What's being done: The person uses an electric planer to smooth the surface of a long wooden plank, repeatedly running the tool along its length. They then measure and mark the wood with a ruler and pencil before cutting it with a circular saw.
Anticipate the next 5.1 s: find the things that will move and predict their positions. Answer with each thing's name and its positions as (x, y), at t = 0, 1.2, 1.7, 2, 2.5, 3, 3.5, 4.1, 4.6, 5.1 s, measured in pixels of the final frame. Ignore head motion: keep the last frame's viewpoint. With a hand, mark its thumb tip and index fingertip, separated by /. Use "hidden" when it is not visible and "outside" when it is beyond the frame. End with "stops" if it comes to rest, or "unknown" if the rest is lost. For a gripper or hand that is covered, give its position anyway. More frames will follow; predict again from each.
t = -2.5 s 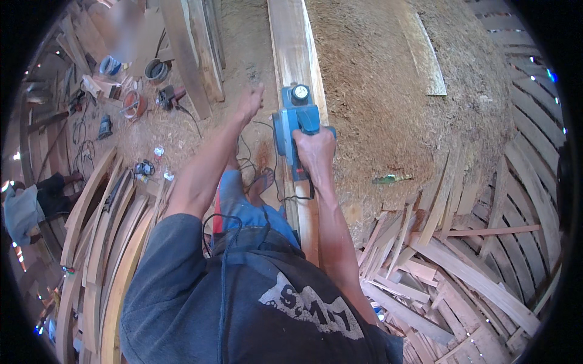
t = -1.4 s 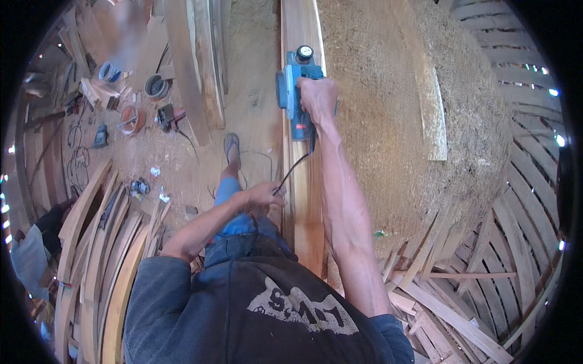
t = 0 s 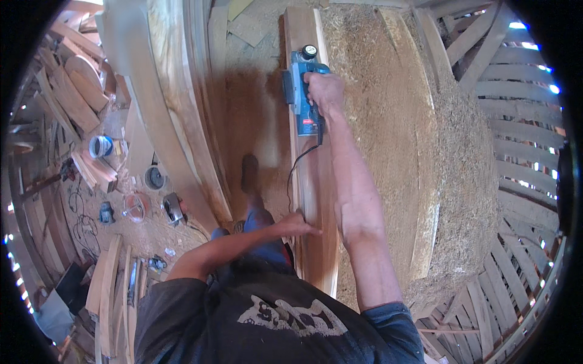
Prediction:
blue electric planer: (306, 87) (295, 10) (325, 178) (322, 298) (320, 345) (318, 342) (319, 334) (324, 309) (325, 259) (322, 191)
left hand: (319, 232)/(313, 213) (318, 192)/(299, 176) (247, 178)/(242, 178) (307, 251)/(298, 225) (334, 282)/(328, 262) (337, 278)/(327, 259) (341, 262)/(329, 240) (295, 310)/(295, 305) (312, 335)/(304, 323) (330, 279)/(336, 260)
right hand: (306, 77)/(309, 86) outside/(293, 3) (324, 187)/(327, 185) (319, 310)/(322, 308) (315, 357)/(319, 354) (314, 351)/(317, 346) (317, 341)/(319, 339) (323, 312)/(323, 307) (328, 254)/(325, 255) (325, 179)/(322, 185)

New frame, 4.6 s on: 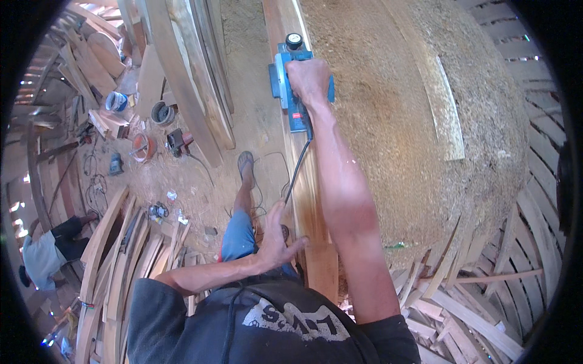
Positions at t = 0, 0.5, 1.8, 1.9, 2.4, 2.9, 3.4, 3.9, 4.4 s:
blue electric planer: (297, 80) (281, 24) outside outside outside (285, 4) (345, 257) (348, 320) (326, 269)
long wooden plank: (284, 32) (284, 32) (284, 32) (284, 32) (284, 32) (284, 32) (284, 32) (292, 92) (281, 54)
left hand: (307, 237)/(291, 207) (324, 141)/(326, 112) (315, 61)/(309, 44) (316, 61)/(310, 46) (315, 59)/(310, 45) (235, 68)/(240, 75) (350, 156)/(344, 132) (326, 201)/(322, 176) (265, 184)/(289, 185)
right hand: (296, 66)/(296, 76) (280, 12)/(280, 19) outside outside outside (290, 5)/(292, 9) (335, 274)/(341, 274) (336, 332)/(341, 329) (325, 278)/(330, 274)

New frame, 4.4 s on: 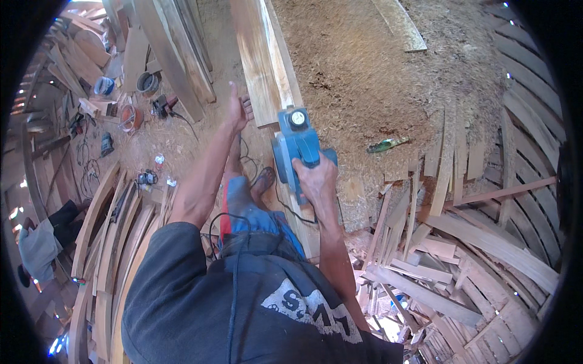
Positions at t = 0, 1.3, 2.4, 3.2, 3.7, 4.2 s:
blue electric planer: (299, 150) (277, 72) (255, 2) outside outside outside
left hand: (232, 81)/(259, 93) (236, 99)/(254, 108) (296, 109)/(291, 80) (272, 11)/outside (276, 9)/(279, 0) (277, 5)/outside
right hand: (298, 159)/(305, 160) (276, 65)/(279, 69) outside outside outside outside

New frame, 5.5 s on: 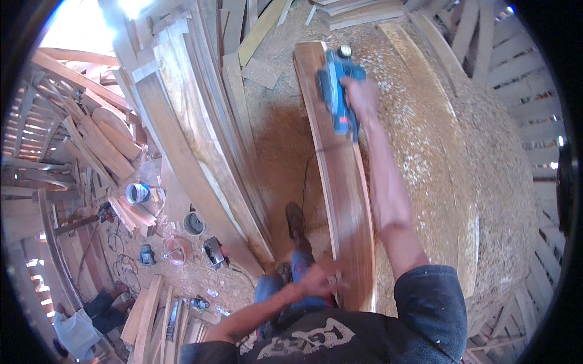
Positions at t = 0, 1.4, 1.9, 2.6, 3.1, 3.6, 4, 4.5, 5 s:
blue electric planer: (342, 86) outside outside outside outside outside outside outside outside
long wooden plank: (344, 187) (393, 316) (399, 294) (379, 272) (419, 287) (431, 267) (403, 274) (346, 247) (345, 242)
left hand: (345, 286)/(350, 265) outside outside outside outside outside outside (359, 346)/(337, 338) (373, 342)/(350, 329)
right hand: (345, 79)/(346, 89) outside outside outside outside outside outside outside outside

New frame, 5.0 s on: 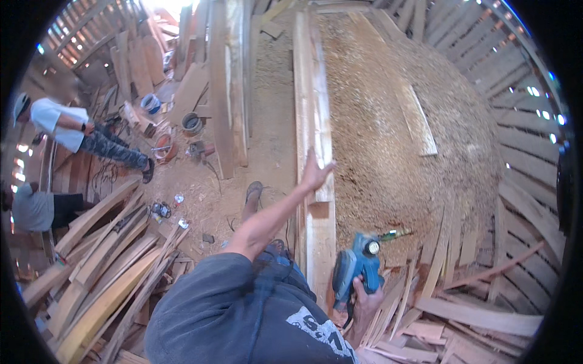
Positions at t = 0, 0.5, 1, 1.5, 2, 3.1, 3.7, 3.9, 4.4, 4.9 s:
blue electric planer: (359, 270) (335, 238) (327, 219) (326, 187) (328, 154) (325, 80) (323, 54) (323, 47) (322, 35) (320, 24)
long wooden plank: (312, 100) (319, 110) stops
left hand: (335, 163)/(311, 146) (316, 149)/(318, 155) (301, 146)/(312, 158) (297, 144)/(313, 159) (297, 147)/(314, 167) (308, 156)/(309, 161) (333, 112)/(305, 107) (333, 107)/(304, 103) (333, 113)/(308, 112) (329, 75)/(307, 79)
right hand: (357, 278)/(361, 278) (332, 244)/(336, 249) (327, 224)/(328, 232) (330, 188)/(330, 194) (331, 146)/(330, 153) (327, 75)/(328, 80) (325, 50)/(326, 53) (325, 44)/(326, 46) (324, 31)/(325, 33) (321, 20)/(322, 22)

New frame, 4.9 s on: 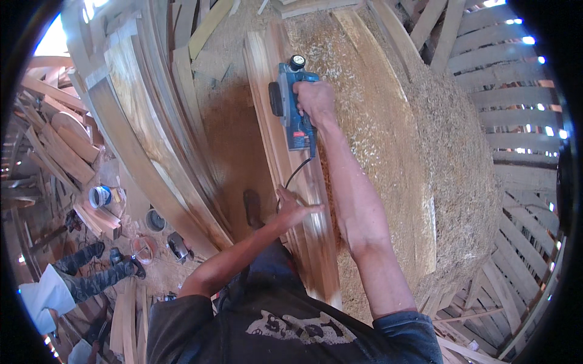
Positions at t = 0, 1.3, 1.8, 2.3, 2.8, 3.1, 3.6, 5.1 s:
blue electric planer: (295, 100) (284, 27) (337, 242) (349, 351) (370, 356) (376, 351) (367, 348) (354, 355)
long wooden plank: (296, 173) (296, 173) (296, 173) (300, 203) (301, 238) (293, 230) (295, 197) (298, 243)
left hand: (322, 208)/(284, 189) (314, 217)/(285, 197) (248, 191)/(248, 188) (340, 234)/(307, 214) (304, 265)/(283, 243) (297, 258)/(284, 238) (291, 191)/(279, 176) (311, 298)/(301, 288)
right hand: (296, 88)/(299, 97) (288, 14)/(289, 23) (335, 257)/(340, 250) (345, 361)/(349, 358) (368, 363)/(366, 362) (375, 360)/(375, 358) (367, 359)/(365, 358) (378, 344)/(386, 341)

